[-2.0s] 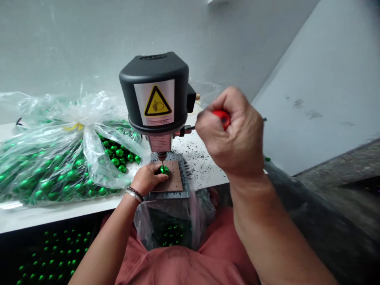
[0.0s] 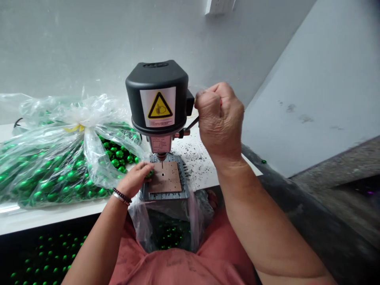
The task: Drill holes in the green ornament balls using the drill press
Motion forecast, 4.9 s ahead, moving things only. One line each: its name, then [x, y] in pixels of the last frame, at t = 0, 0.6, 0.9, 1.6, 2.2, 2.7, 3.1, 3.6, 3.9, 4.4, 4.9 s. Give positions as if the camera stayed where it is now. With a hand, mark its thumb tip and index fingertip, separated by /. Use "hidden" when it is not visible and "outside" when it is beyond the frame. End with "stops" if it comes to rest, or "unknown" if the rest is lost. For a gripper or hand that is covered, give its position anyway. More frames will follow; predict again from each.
drill press lever with red knob: [209, 111] [218, 110] [219, 111] [219, 117] [219, 119] [213, 151] [209, 161] [217, 130] [208, 109] [208, 110] [216, 110]
shiny green ornament ball: hidden [156, 170] [156, 170] [159, 169] [164, 172] [164, 172] [164, 172] [163, 173] [161, 178] hidden hidden
right hand: [202, 91]/[204, 109] [202, 97]/[206, 113] [204, 98]/[208, 115] [202, 105]/[208, 119] [206, 106]/[205, 121] [199, 144]/[203, 150] [198, 157]/[198, 156] [201, 127]/[200, 132] [199, 86]/[197, 104] [200, 91]/[199, 106] [202, 99]/[202, 111]

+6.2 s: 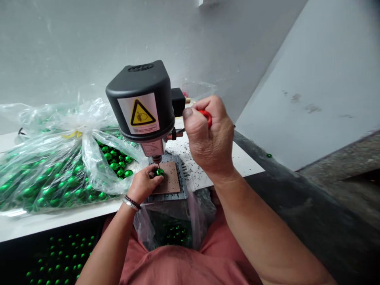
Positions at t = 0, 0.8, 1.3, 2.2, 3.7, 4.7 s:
drill press lever with red knob: [203, 119] [201, 162] [195, 169] [202, 117] [203, 131] [202, 154]
shiny green ornament ball: [160, 173] [162, 173] [161, 173] [149, 214] hidden hidden
shiny green ornament ball: hidden hidden hidden [143, 174] [159, 173] [161, 173]
left hand: [161, 176]/[159, 168] [164, 178]/[164, 169] [163, 178]/[162, 169] [129, 157]/[144, 162] [162, 178]/[160, 166] [164, 177]/[162, 167]
right hand: [188, 111]/[190, 119] [187, 158]/[188, 157] [187, 168]/[187, 164] [187, 107]/[189, 118] [189, 124]/[191, 130] [187, 148]/[191, 150]

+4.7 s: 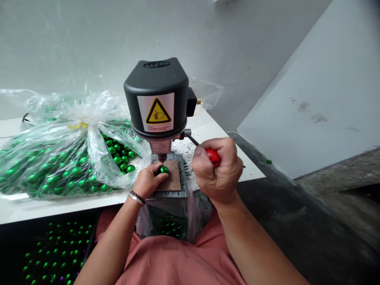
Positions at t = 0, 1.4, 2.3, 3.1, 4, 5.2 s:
drill press lever with red knob: [212, 156] [208, 114] [217, 114] [216, 121] [216, 105] [212, 89]
shiny green ornament ball: [164, 170] [164, 199] hidden hidden hidden hidden
shiny green ornament ball: hidden hidden hidden hidden [128, 160] [161, 170]
left hand: [167, 174]/[165, 164] [159, 178]/[162, 171] [140, 165]/[140, 154] [145, 162]/[144, 155] [132, 159]/[132, 154] [162, 174]/[162, 166]
right hand: [196, 149]/[200, 151] [201, 93]/[200, 110] [202, 101]/[201, 113] [202, 110]/[202, 118] [201, 91]/[205, 110] [193, 74]/[208, 96]

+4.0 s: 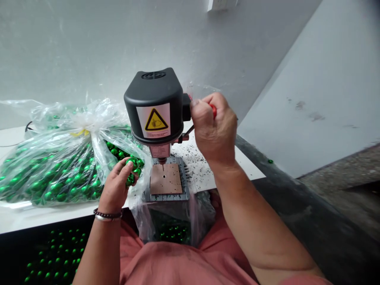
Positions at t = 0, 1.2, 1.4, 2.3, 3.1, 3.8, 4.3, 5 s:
drill press lever with red knob: [210, 112] [206, 97] [206, 97] [208, 163] [208, 159] [211, 136] [211, 140] [211, 146]
shiny green ornament ball: [129, 165] [162, 174] [164, 174] [165, 174] [165, 175] hidden hidden hidden
shiny green ornament ball: [130, 179] hidden hidden hidden hidden [153, 178] [157, 174] [164, 175]
left hand: [134, 164]/[134, 159] [163, 178]/[163, 169] [165, 177]/[165, 168] [168, 178]/[167, 173] [167, 179]/[165, 175] [154, 168]/[157, 171] [161, 178]/[160, 168] [168, 179]/[166, 168]
right hand: [195, 100]/[200, 117] [188, 84]/[203, 103] [188, 85]/[202, 103] [194, 161]/[197, 160] [195, 157]/[196, 153] [198, 129]/[199, 134] [198, 134]/[200, 137] [199, 141]/[199, 143]

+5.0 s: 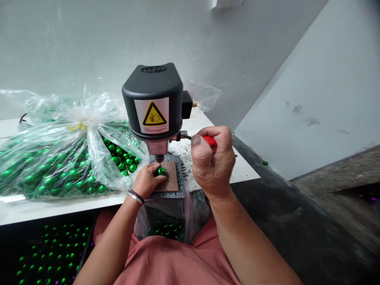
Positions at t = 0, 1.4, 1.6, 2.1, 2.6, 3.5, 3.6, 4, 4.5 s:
drill press lever with red knob: [208, 143] [206, 152] [207, 121] [207, 128] [206, 133] [209, 135] [209, 132] [209, 130] [208, 139]
shiny green ornament ball: [161, 172] [161, 173] [159, 179] hidden hidden hidden hidden hidden hidden
shiny green ornament ball: hidden hidden hidden hidden hidden [153, 169] [155, 167] [160, 170] [161, 171]
left hand: [165, 176]/[162, 165] [164, 176]/[162, 166] [163, 184]/[162, 175] [132, 165]/[130, 158] [129, 165]/[132, 158] [156, 171]/[153, 164] [158, 171]/[155, 164] [162, 174]/[160, 165] [164, 174]/[160, 165]
right hand: [196, 138]/[196, 140] [192, 148]/[194, 147] [195, 109]/[197, 121] [192, 118]/[197, 125] [192, 124]/[196, 130] [194, 127]/[198, 132] [195, 124]/[198, 130] [196, 121]/[198, 127] [194, 132]/[198, 137]

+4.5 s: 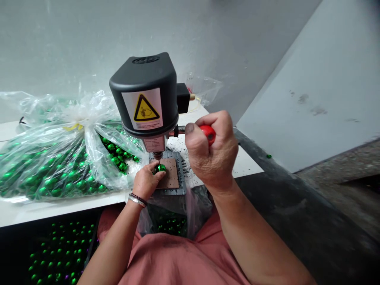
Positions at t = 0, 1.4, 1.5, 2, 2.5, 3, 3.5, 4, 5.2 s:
drill press lever with red knob: [206, 134] [206, 127] [206, 128] [206, 133] [206, 135] [207, 123] [202, 158] [200, 165] [206, 116]
shiny green ornament ball: [160, 169] [165, 199] [168, 228] hidden hidden hidden hidden hidden hidden
shiny green ornament ball: hidden hidden hidden [151, 172] [157, 169] [162, 168] [161, 168] [161, 169] hidden
left hand: [164, 172]/[160, 162] [163, 198]/[164, 187] [158, 179]/[159, 178] [158, 175]/[155, 165] [161, 174]/[158, 164] [163, 173]/[163, 163] [164, 173]/[165, 166] [163, 174]/[163, 165] [136, 166]/[129, 158]
right hand: [190, 126]/[195, 132] [191, 119]/[195, 127] [191, 120]/[194, 128] [190, 125]/[195, 130] [191, 128]/[196, 133] [190, 115]/[195, 124] [188, 154]/[192, 153] [186, 165]/[190, 160] [189, 106]/[195, 117]

